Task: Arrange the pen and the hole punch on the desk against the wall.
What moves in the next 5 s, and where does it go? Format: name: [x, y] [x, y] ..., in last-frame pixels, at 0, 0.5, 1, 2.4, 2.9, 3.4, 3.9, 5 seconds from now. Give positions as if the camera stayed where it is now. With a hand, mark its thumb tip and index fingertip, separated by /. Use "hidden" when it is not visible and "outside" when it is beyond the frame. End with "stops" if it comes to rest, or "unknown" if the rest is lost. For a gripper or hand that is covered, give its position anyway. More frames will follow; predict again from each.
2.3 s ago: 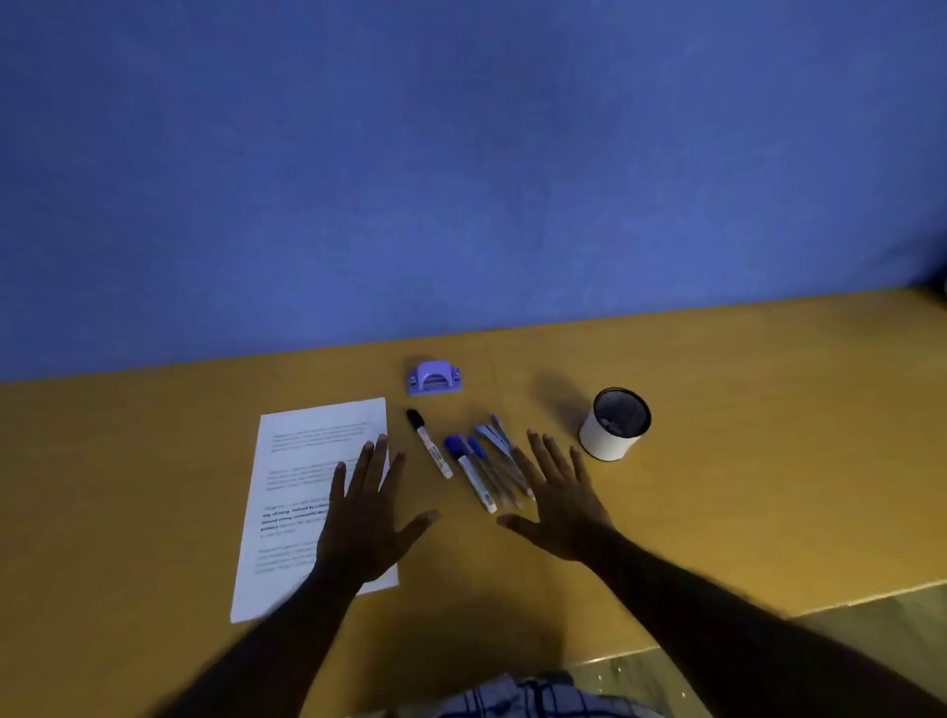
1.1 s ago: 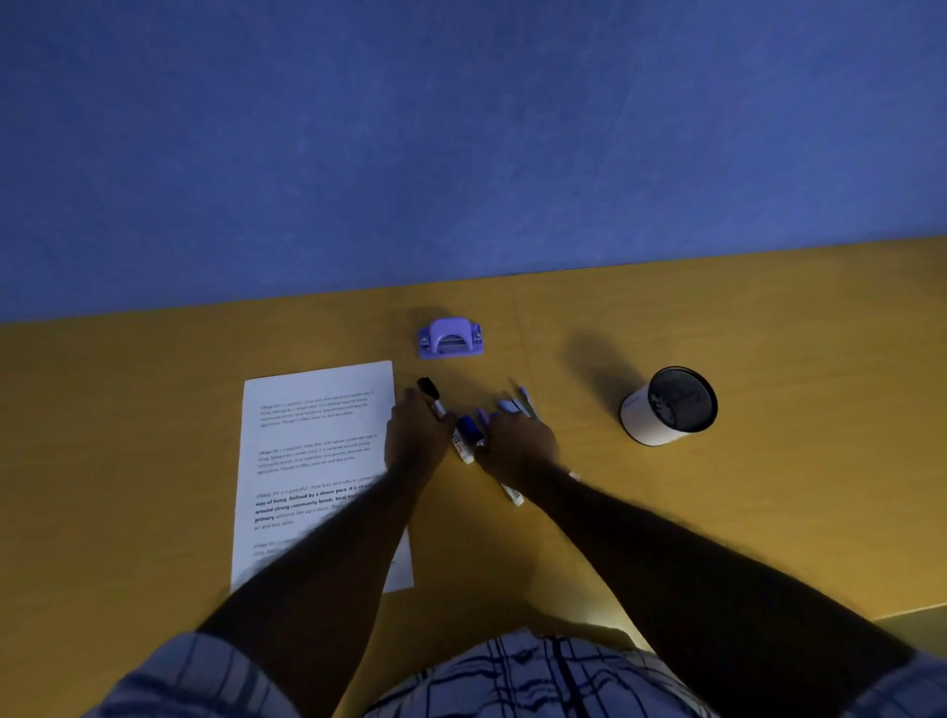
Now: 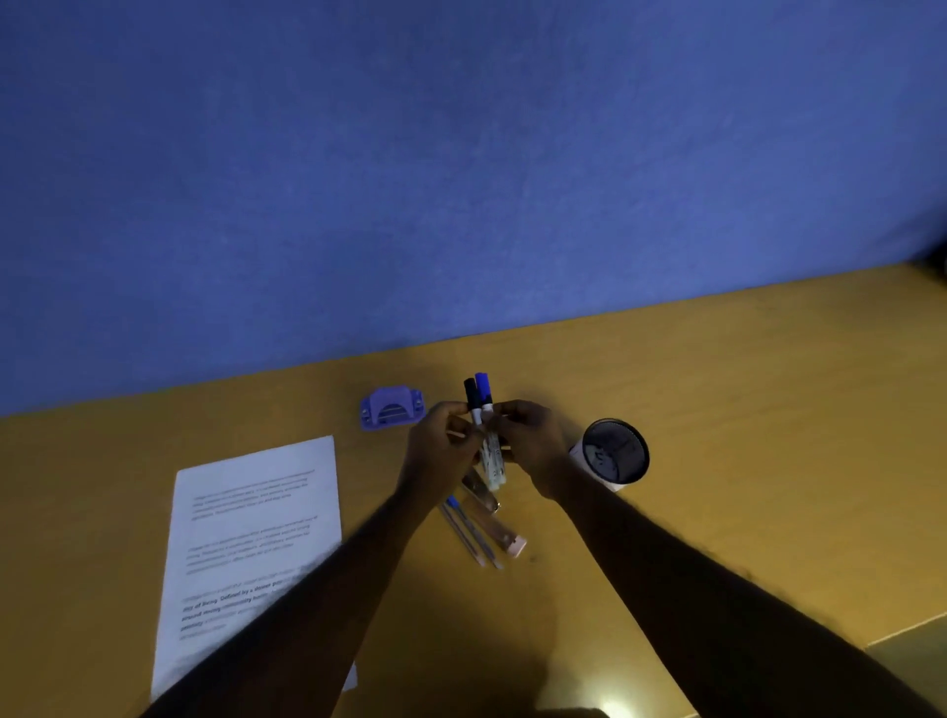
black-capped marker: [481, 432] [528, 367] stops
blue-capped marker: [491, 428] [538, 361] stops
blue-capped pen: [475, 533] [475, 533] [475, 533] [475, 533] [464, 524] [440, 513] [380, 515] [542, 368]
purple-capped pen: [463, 536] [463, 536] [463, 536] [463, 536] [463, 536] [463, 536] [447, 524] [549, 365]
left hand: [482, 426]/[473, 410] [537, 354]/[521, 352] [537, 341]/[527, 361] [412, 484]/[402, 477] [408, 512]/[397, 503] [422, 475]/[431, 483] [366, 482]/[378, 492] [530, 339]/[536, 346]
right hand: [485, 413]/[484, 416] [531, 353]/[535, 357] [534, 343]/[538, 351] [478, 458]/[484, 458] [463, 504]/[471, 497] [423, 490]/[438, 493] [441, 504]/[448, 491] [538, 363]/[543, 359]

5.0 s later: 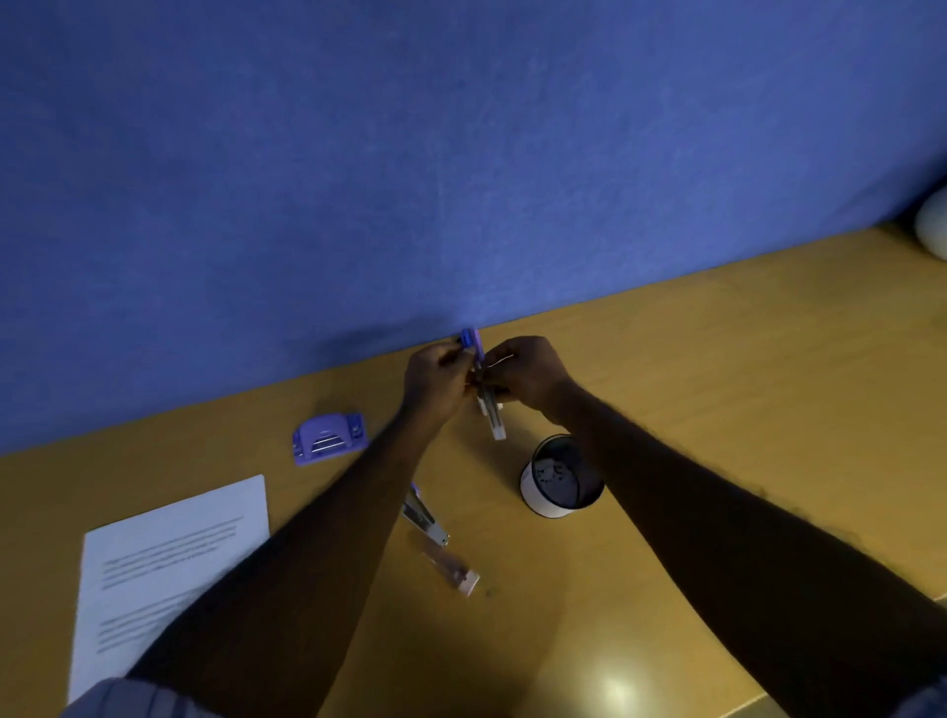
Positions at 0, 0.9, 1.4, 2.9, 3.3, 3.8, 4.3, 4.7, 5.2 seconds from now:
blue-capped pen: [484, 385] [496, 365] stops
purple-capped pen: [490, 382] [510, 364] stops
light blue stapler: [425, 517] [425, 517] [425, 517] [425, 517] [425, 517] [410, 505] [419, 437] [514, 345] [519, 334]
small clear bottle with pink cap: [453, 570] [453, 570] [453, 570] [443, 567] [411, 570] [355, 546] [370, 489] [420, 409] [452, 376]
left hand: [470, 353]/[478, 358] [484, 367]/[471, 368] [482, 367]/[471, 370] [359, 565]/[347, 538] [399, 578]/[407, 553] [339, 553]/[343, 530] [354, 497]/[364, 496] [426, 406]/[428, 418] [458, 385]/[460, 398]
right hand: [480, 379]/[484, 374] [502, 349]/[503, 351] [506, 347]/[509, 353] [442, 592]/[465, 555] [420, 582]/[416, 550] [411, 531]/[431, 490] [418, 458]/[441, 439] [508, 361]/[531, 355] [507, 338]/[531, 342]

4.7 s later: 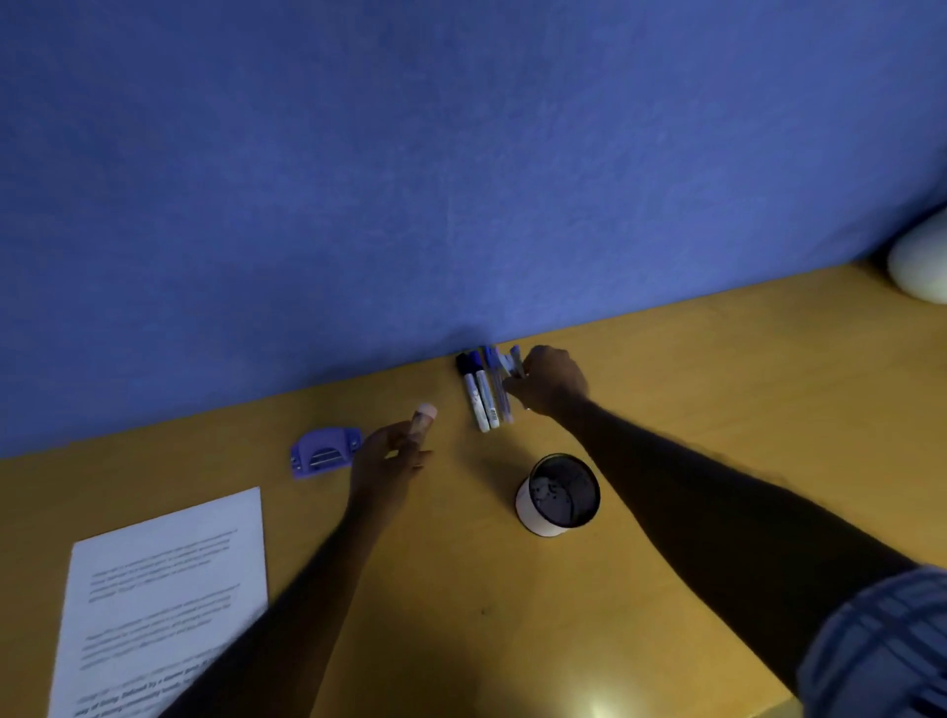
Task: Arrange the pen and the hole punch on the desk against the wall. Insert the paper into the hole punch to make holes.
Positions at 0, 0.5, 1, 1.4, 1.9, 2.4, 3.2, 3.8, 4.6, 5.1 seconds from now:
small clear bottle with pink cap: [420, 425] [449, 396] [481, 380] [517, 393] [527, 395] [530, 395] [531, 401] stops
printed paper sheets: [160, 614] [160, 614] [160, 614] [160, 614] [160, 614] [160, 614] [160, 614] [160, 614] [160, 614] [204, 635]
left hand: [426, 422]/[427, 433] [457, 402]/[457, 415] [487, 396]/[486, 390] [507, 409]/[503, 403] [478, 415]/[471, 407] [461, 413]/[459, 405] [396, 455]/[386, 439] [232, 669]/[225, 629] outside/[74, 681] outside/[82, 681]
right hand: [506, 380]/[528, 374] [504, 357]/[527, 362] [509, 364]/[513, 373] [519, 386]/[532, 400] [522, 384]/[538, 408] [519, 386]/[541, 408] [483, 405]/[506, 381] [346, 618]/[363, 568] [212, 667]/[264, 604] [215, 640]/[233, 627]

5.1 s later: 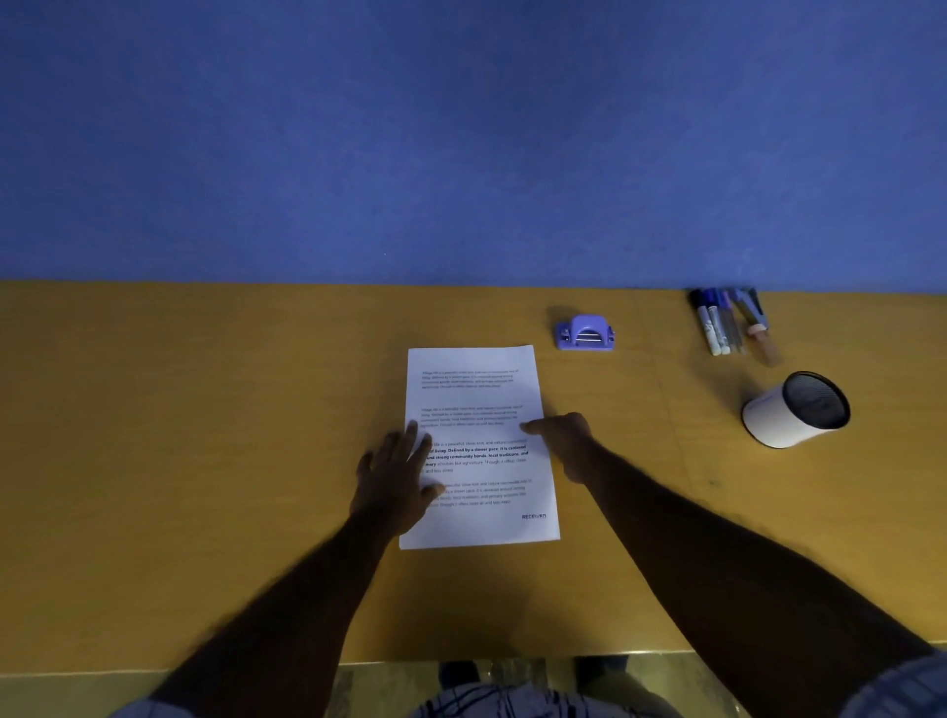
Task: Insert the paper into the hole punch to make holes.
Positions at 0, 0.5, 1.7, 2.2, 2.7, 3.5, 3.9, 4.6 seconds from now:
printed paper sheets: [476, 443] [477, 441] [591, 412] [586, 440] [585, 446] [578, 411] [572, 413] [573, 405]
left hand: [440, 484]/[427, 432] [440, 484]/[425, 433] [557, 464]/[550, 446] [541, 464]/[540, 448] [535, 442]/[538, 433] [527, 396]/[525, 385] [524, 391]/[524, 383] [523, 385]/[523, 374]
right hand: [521, 431]/[530, 428] [521, 435]/[521, 429] [623, 457]/[618, 441] [671, 465]/[662, 444] [695, 419]/[680, 429] [676, 394]/[670, 392] [667, 394]/[662, 390] [668, 382]/[665, 377]

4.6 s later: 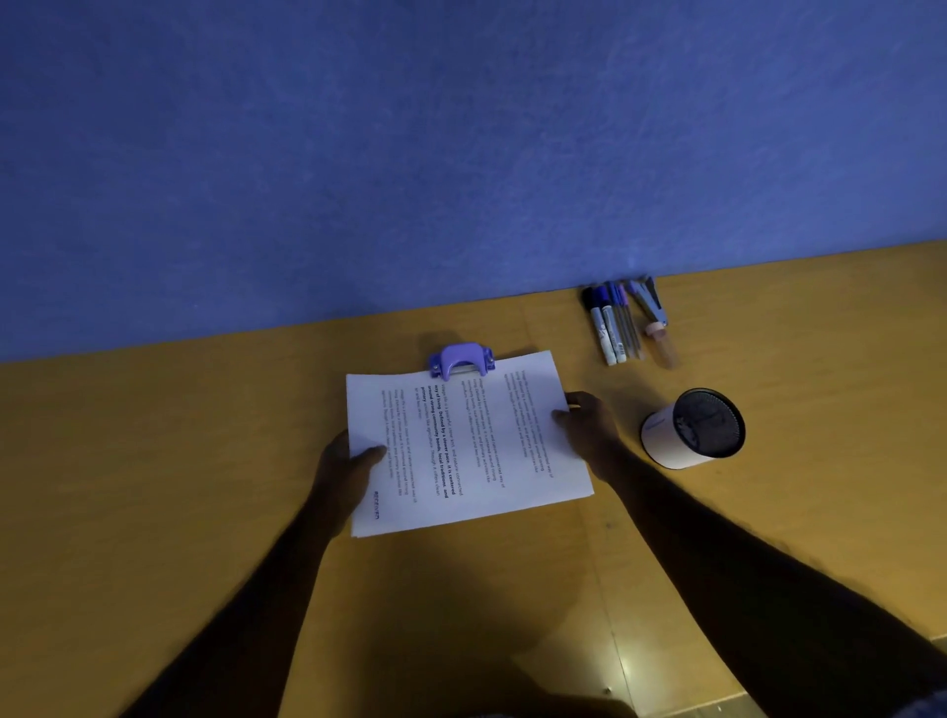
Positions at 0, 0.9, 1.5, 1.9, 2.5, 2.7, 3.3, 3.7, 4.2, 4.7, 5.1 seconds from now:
printed paper sheets: [463, 443] [466, 445] [466, 443] [466, 440] [465, 443] [463, 444] [467, 442] [468, 441] [465, 446] [449, 474] [446, 490]
left hand: [384, 447]/[385, 432] [378, 439]/[376, 439] [380, 438]/[376, 438] [382, 436]/[378, 437] [383, 440]/[377, 435] [382, 441]/[375, 435] [383, 440]/[376, 436] [383, 441]/[376, 435] [379, 443]/[375, 442] [367, 482]/[368, 477] [370, 504]/[372, 497]
right hand: [558, 409]/[557, 401] [474, 349]/[471, 338] [447, 353]/[458, 346] [450, 356]/[467, 344] [451, 356]/[475, 349] [448, 354]/[479, 341] [447, 355]/[478, 345] [445, 352]/[478, 338] [451, 349]/[452, 345] [508, 375]/[510, 366] [551, 462]/[571, 485]

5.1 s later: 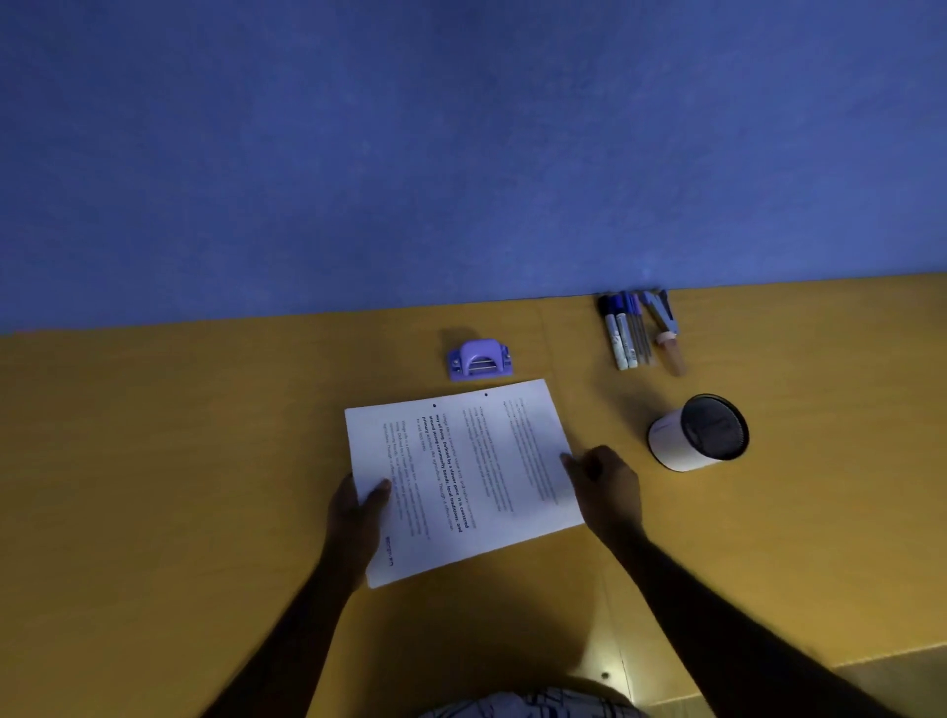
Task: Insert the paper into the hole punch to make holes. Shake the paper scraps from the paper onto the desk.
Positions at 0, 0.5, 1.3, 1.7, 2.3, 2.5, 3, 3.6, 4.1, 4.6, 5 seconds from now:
printed paper sheets: [462, 475] [462, 469] [506, 430] [461, 452] [488, 483] [496, 466] [479, 481] [463, 400] [462, 383] [473, 418] [476, 460]
left hand: [389, 484]/[392, 477] [387, 491]/[388, 466] [385, 496]/[377, 467] [424, 482]/[413, 437] [440, 490]/[421, 455] [439, 482]/[417, 447] [425, 486]/[414, 455] [404, 470]/[372, 408] [321, 480]/[313, 446] [379, 476]/[361, 437] [396, 484]/[384, 460]
right hand: [563, 456]/[581, 478] [554, 511]/[535, 513] [553, 481]/[549, 446] [539, 471]/[542, 446] [536, 481]/[546, 442] [542, 473]/[560, 429] [544, 472]/[560, 427] [524, 471]/[510, 446] [598, 429]/[597, 386] [581, 444]/[583, 411] [561, 460]/[561, 435]

